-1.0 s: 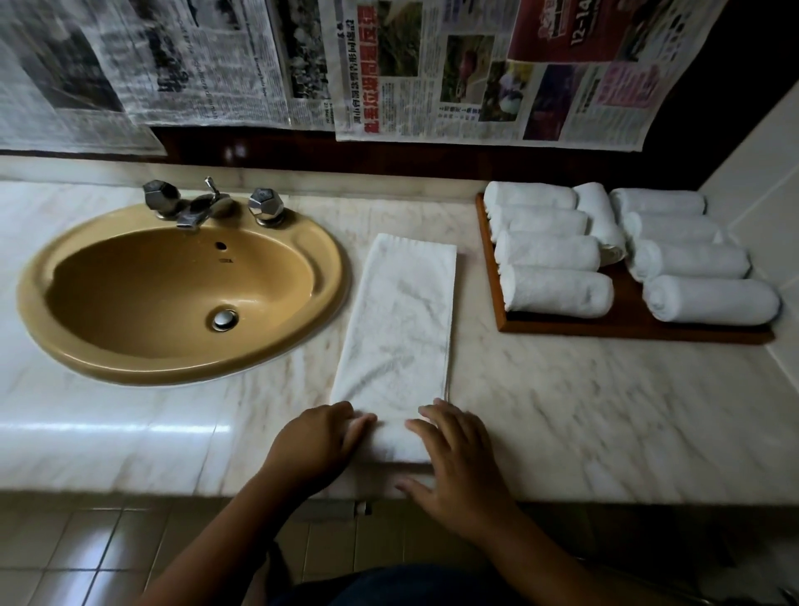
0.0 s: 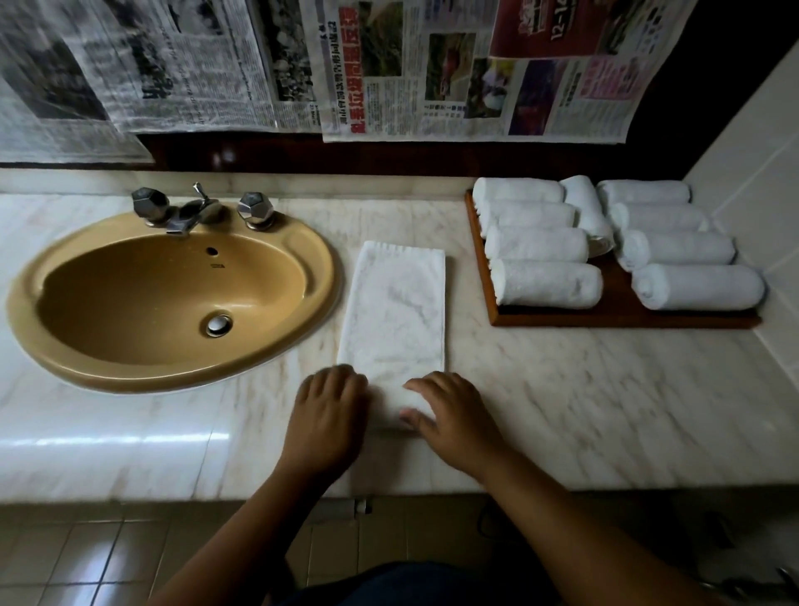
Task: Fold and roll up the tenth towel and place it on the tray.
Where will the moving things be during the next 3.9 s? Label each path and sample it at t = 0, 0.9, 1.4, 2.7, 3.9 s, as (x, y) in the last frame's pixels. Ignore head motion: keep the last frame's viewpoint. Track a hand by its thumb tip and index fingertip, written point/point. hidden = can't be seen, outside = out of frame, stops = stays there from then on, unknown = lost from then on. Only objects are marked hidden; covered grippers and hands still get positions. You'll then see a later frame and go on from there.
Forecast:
white hand towel: (395, 337) (392, 313) (404, 284) (399, 305) (467, 335)
left hand: (367, 399)/(361, 387) (377, 334)/(368, 313) (396, 286)/(389, 276) (392, 309)/(385, 312) (477, 277)/(472, 297)
right hand: (401, 407)/(409, 387) (411, 325)/(419, 299) (423, 268)/(431, 249) (412, 313)/(420, 302) (483, 345)/(487, 327)

